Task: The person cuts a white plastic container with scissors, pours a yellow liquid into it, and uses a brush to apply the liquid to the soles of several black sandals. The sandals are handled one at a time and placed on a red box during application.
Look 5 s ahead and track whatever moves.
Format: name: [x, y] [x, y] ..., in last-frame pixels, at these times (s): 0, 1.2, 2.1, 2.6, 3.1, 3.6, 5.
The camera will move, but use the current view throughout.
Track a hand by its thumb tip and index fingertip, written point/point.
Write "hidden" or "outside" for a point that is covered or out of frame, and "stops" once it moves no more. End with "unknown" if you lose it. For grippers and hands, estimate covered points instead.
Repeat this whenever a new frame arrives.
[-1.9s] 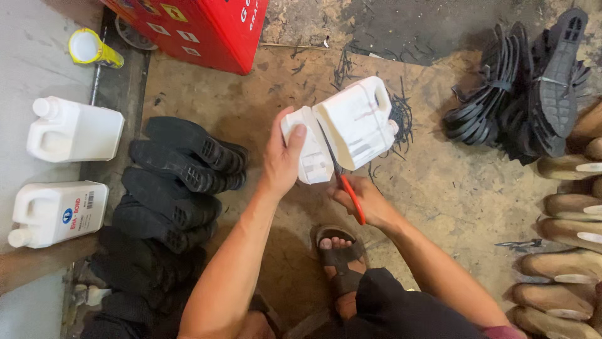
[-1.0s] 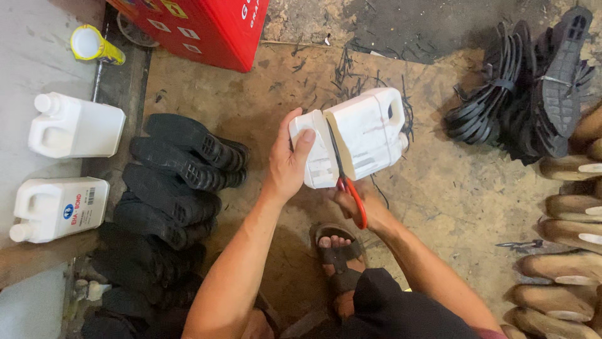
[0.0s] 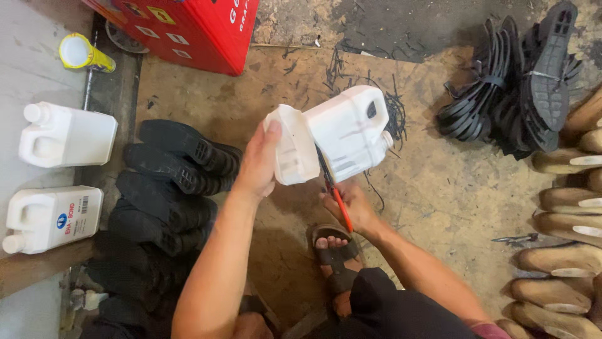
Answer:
red-handled scissors: [330, 184] [316, 182] [309, 190] [314, 181] [321, 185] [330, 179] [335, 183]
white plastic jug bottom (tray): [293, 145] [291, 151] [267, 143] [288, 156] [293, 157] [275, 135] [285, 147]
white plastic jug top with handle: [350, 132] [340, 147] [314, 130] [336, 148] [336, 148] [331, 156] [331, 156]
left hand: [276, 124]/[288, 114] [285, 133]/[279, 116] [261, 127]/[248, 106] [281, 138]/[276, 121] [284, 139]/[280, 125] [264, 140]/[237, 106] [272, 154]/[259, 112]
right hand: [323, 198]/[331, 206] [312, 198]/[317, 204] [308, 207]/[313, 214] [305, 195]/[316, 211] [312, 196]/[313, 202] [320, 191]/[321, 203] [330, 195]/[343, 182]

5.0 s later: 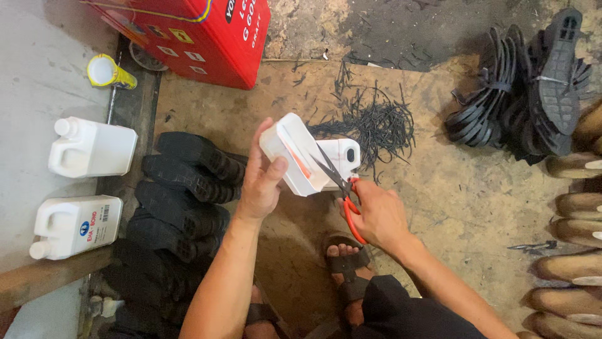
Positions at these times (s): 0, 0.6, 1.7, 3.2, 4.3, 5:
red-handled scissors: [345, 190] [345, 189] [352, 177] [363, 180] [360, 190] [357, 194]
white plastic jug bottom (tray): [295, 154] [298, 159] [311, 156] [306, 185] [312, 171] [286, 157]
long thin white plastic strip: hidden hidden hidden [357, 168] [357, 179] [359, 190]
left hand: [283, 161]/[270, 122] [286, 168]/[275, 124] [300, 168]/[288, 121] [288, 156]/[320, 154] [337, 193]/[308, 136] [307, 180]/[294, 144]
right hand: [340, 202]/[353, 190] [345, 204]/[355, 185] [343, 188]/[358, 186] [364, 186]/[374, 191] [355, 197]/[360, 191] [360, 200]/[365, 201]

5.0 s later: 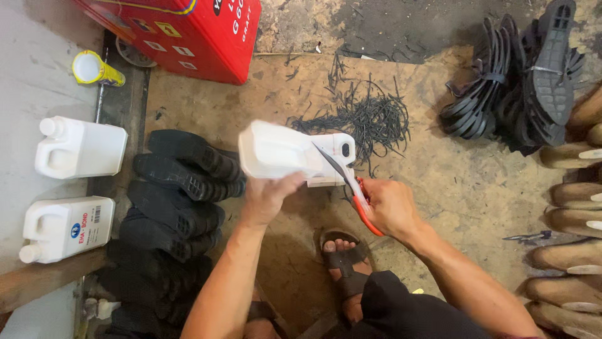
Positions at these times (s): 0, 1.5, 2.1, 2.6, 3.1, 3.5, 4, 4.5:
red-handled scissors: [353, 188] [343, 188] [342, 187] [342, 182] [344, 179] [347, 178] [345, 174] [355, 166]
white plastic jug bottom (tray): [280, 153] [294, 162] [302, 175] [308, 180] [306, 180] [304, 181] [308, 187] [303, 153]
long thin white plastic strip: [355, 185] [350, 204] [346, 194] [355, 210] [359, 208] [360, 209] [354, 193] [364, 179]
left hand: [302, 176]/[288, 140] [276, 161]/[256, 127] [285, 168]/[284, 135] [287, 166]/[293, 142] [279, 157]/[296, 142] [273, 152]/[304, 149] [284, 155]/[317, 154] [301, 168]/[281, 130]
right hand: [356, 195]/[361, 196] [348, 198]/[351, 195] [338, 194]/[352, 196] [339, 197]/[344, 187] [347, 190]/[353, 185] [353, 190]/[359, 188] [348, 187]/[353, 179] [358, 177]/[366, 182]

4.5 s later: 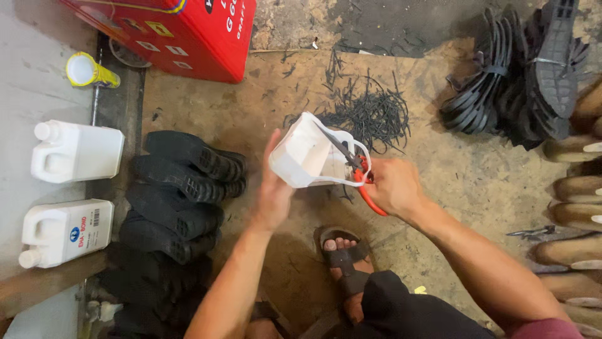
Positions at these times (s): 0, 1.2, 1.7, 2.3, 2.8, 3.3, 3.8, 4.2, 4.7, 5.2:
red-handled scissors: [355, 164] [349, 169] [353, 173] [348, 179] [340, 172] [342, 174] [344, 173] [345, 171] [355, 174] [344, 161]
white plastic jug bottom (tray): [301, 152] [285, 165] [266, 153] [284, 159] [294, 157] [289, 158] [302, 169] [307, 176] [272, 153] [300, 172]
long thin white plastic strip: [364, 177] [360, 194] [358, 189] [398, 173] [395, 181] [401, 190] [412, 196] [414, 191] [340, 115] [315, 122]
left hand: [300, 167]/[279, 129] [309, 180]/[299, 150] [277, 176]/[277, 144] [293, 183]/[298, 156] [279, 157]/[263, 121] [273, 160]/[261, 124] [286, 167]/[279, 131] [286, 171]/[291, 138] [236, 135]/[271, 119] [276, 145]/[309, 141]
right hand: [358, 174]/[366, 179] [353, 180]/[360, 178] [360, 185]/[366, 182] [356, 191]/[366, 189] [343, 184]/[349, 171] [345, 185]/[359, 184] [344, 187]/[359, 187] [348, 181]/[359, 182] [354, 197]/[364, 188] [343, 176]/[351, 161]

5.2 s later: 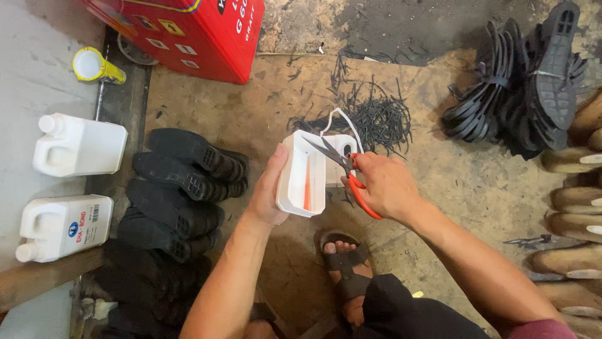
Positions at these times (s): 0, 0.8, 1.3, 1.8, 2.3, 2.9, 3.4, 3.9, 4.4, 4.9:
white plastic jug bottom (tray): [303, 174] [289, 158] [280, 162] [273, 148] [262, 134] [284, 143] [288, 156] [294, 168] [280, 163] [281, 163]
left hand: [281, 147]/[313, 143] [317, 166]/[281, 124] [308, 173]/[282, 131] [299, 171]/[268, 118] [274, 161]/[271, 119] [297, 171]/[295, 133] [314, 168]/[277, 129] [313, 165]/[285, 148] [310, 171]/[272, 137] [306, 180]/[289, 139]
right hand: [345, 179]/[354, 165] [351, 178]/[368, 181] [351, 178]/[365, 179] [348, 176]/[360, 167] [357, 179]/[373, 182] [354, 179]/[365, 169] [341, 183]/[360, 181] [338, 183]/[354, 175] [353, 184]/[363, 184] [358, 184]/[373, 185]

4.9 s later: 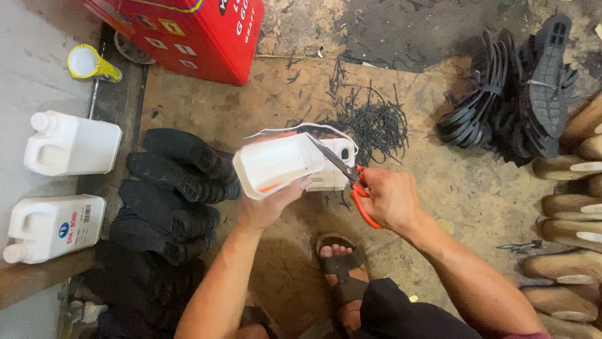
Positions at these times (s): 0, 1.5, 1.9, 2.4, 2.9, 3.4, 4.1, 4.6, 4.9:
red-handled scissors: [353, 175] [346, 182] [348, 181] [348, 178] [347, 172] [358, 160] [356, 168] [347, 169] [349, 170]
white plastic jug bottom (tray): [278, 166] [288, 160] [303, 169] [314, 178] [316, 184] [285, 166] [287, 161] [295, 173] [288, 174]
left hand: [304, 184]/[287, 143] [283, 177]/[261, 122] [296, 184]/[275, 129] [308, 194]/[294, 137] [306, 196]/[299, 139] [257, 149]/[303, 150] [264, 143]/[307, 147] [322, 183]/[287, 143] [315, 179]/[285, 141]
right hand: [354, 188]/[370, 190] [348, 194]/[364, 196] [348, 189]/[365, 192] [348, 188]/[363, 191] [344, 186]/[359, 184] [361, 172]/[373, 172] [361, 181]/[375, 179] [342, 180]/[355, 175] [352, 183]/[364, 183]

